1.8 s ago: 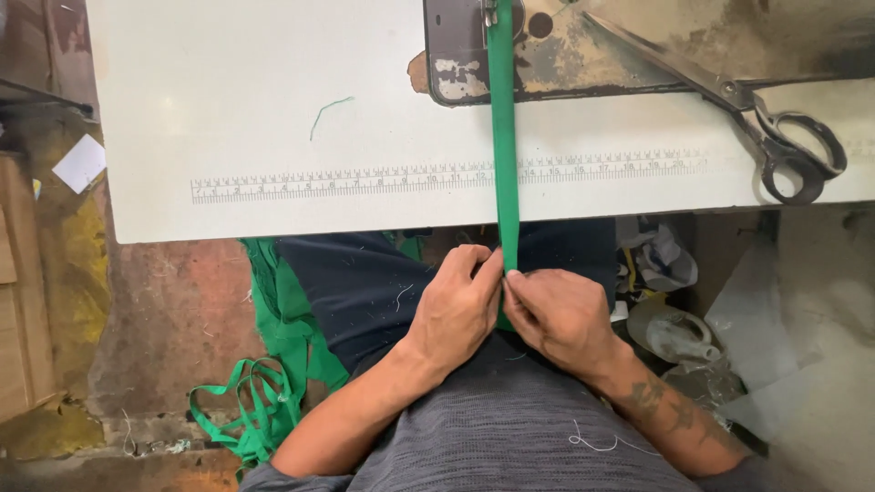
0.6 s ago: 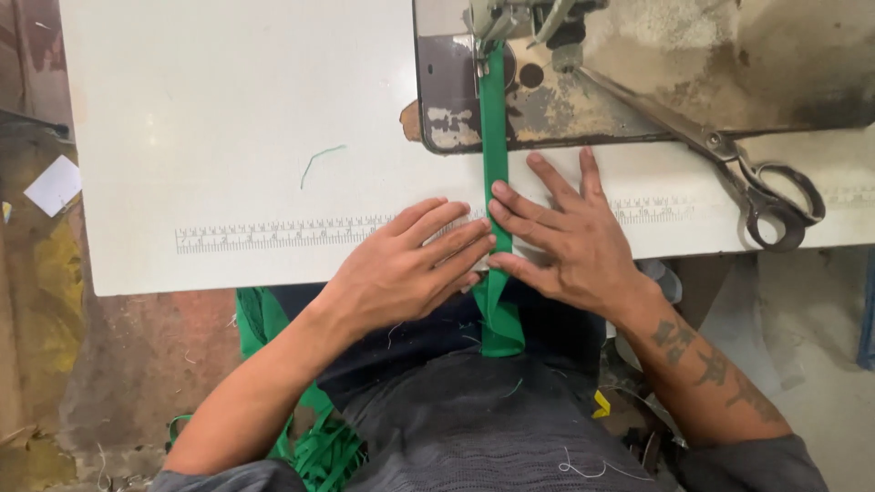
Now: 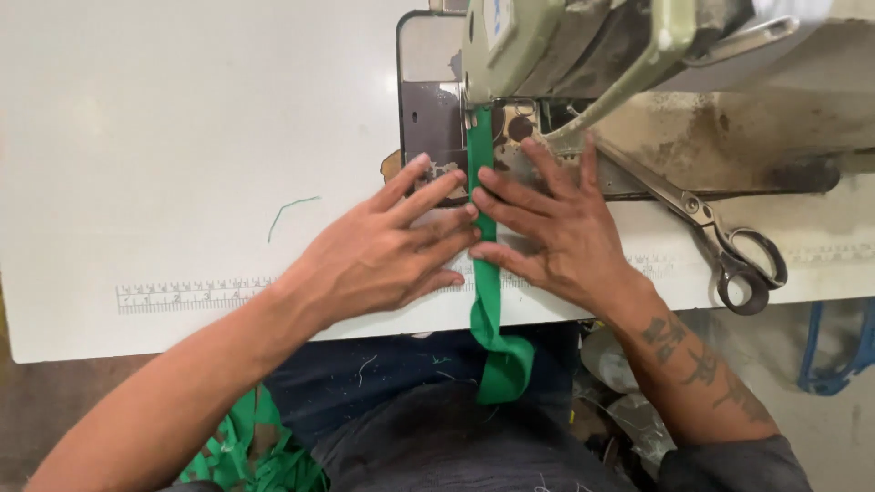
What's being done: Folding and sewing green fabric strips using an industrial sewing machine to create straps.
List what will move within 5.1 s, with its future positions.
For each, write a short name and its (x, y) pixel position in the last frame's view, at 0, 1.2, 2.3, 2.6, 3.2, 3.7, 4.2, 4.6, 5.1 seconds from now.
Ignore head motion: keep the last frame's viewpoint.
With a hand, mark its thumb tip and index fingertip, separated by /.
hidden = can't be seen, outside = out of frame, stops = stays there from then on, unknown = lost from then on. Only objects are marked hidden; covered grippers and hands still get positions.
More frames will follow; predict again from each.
green fabric strip: (485, 249) (485, 284) (486, 276) (486, 276) (484, 258) (485, 228) (482, 231) (491, 251) (482, 248)
left hand: (468, 287)/(477, 231) (473, 356)/(463, 333) (477, 368)/(483, 358) (478, 372)/(484, 355) (477, 346)/(491, 310) (474, 281)/(484, 239) (475, 257)/(483, 217) (474, 355)/(472, 337) (472, 366)/(477, 353)
right hand: (473, 252)/(474, 194) (499, 377)/(517, 375) (505, 332)/(523, 304) (472, 299)/(470, 240) (480, 319)/(474, 275) (483, 258)/(478, 208) (501, 265)/(510, 233) (498, 354)/(520, 348) (493, 354)/(509, 360)

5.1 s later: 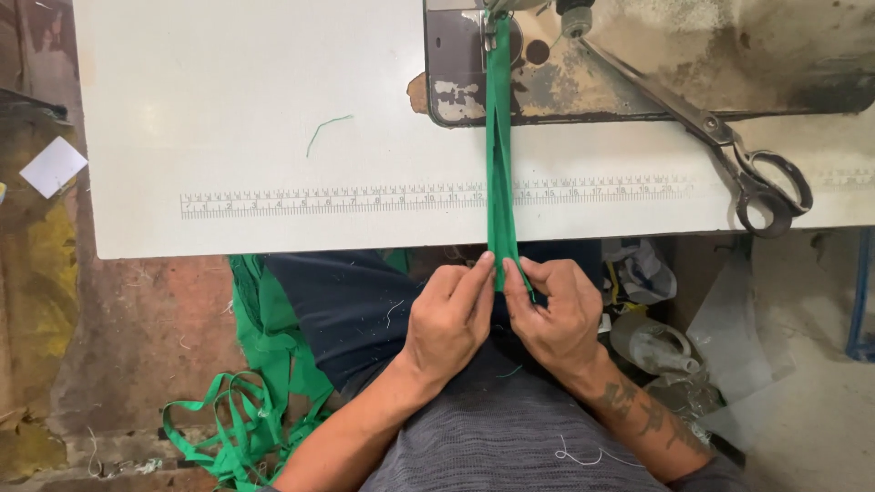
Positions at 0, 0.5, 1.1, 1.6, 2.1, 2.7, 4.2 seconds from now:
green fabric strip: (499, 157) (502, 143) (500, 150) (502, 153) (504, 150) (502, 135) (501, 111)
left hand: (489, 272)/(494, 256) (499, 272)/(503, 258) (489, 267)/(489, 269) (502, 271)/(504, 266) (478, 292)/(492, 282) (490, 205)/(504, 167) (486, 242)/(499, 205)
right hand: (510, 265)/(525, 269) (504, 280)/(508, 275) (491, 202)/(497, 121) (490, 202)/(493, 127) (498, 227)/(495, 154) (498, 220)/(496, 132) (506, 202)/(511, 205)

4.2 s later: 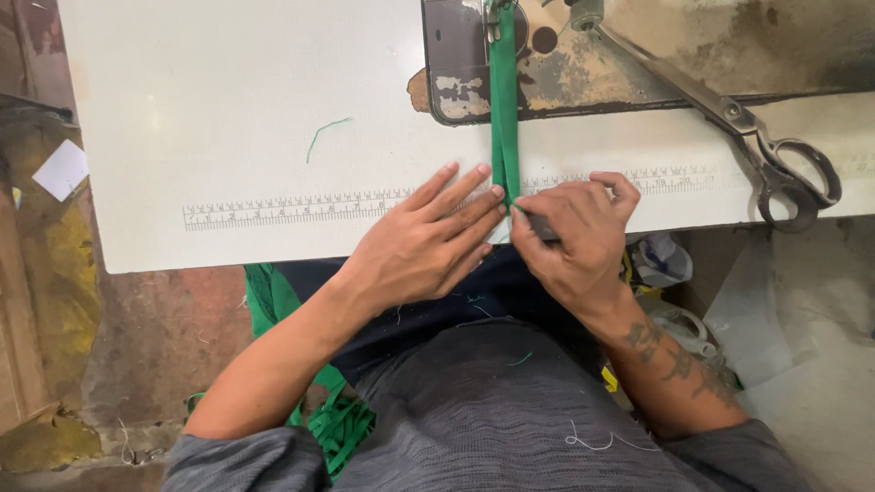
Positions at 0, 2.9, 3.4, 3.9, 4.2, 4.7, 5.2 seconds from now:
green fabric strip: (505, 109) (508, 25) outside outside (503, 21) (500, 29) (515, 23)
left hand: (493, 247)/(506, 208) outside unknown
right hand: (513, 205)/(518, 209) (501, 90)/(498, 47) (549, 78)/(558, 36) (615, 18)/outside (549, 2)/outside (540, 43)/(508, 37) (551, 46)/(510, 34)

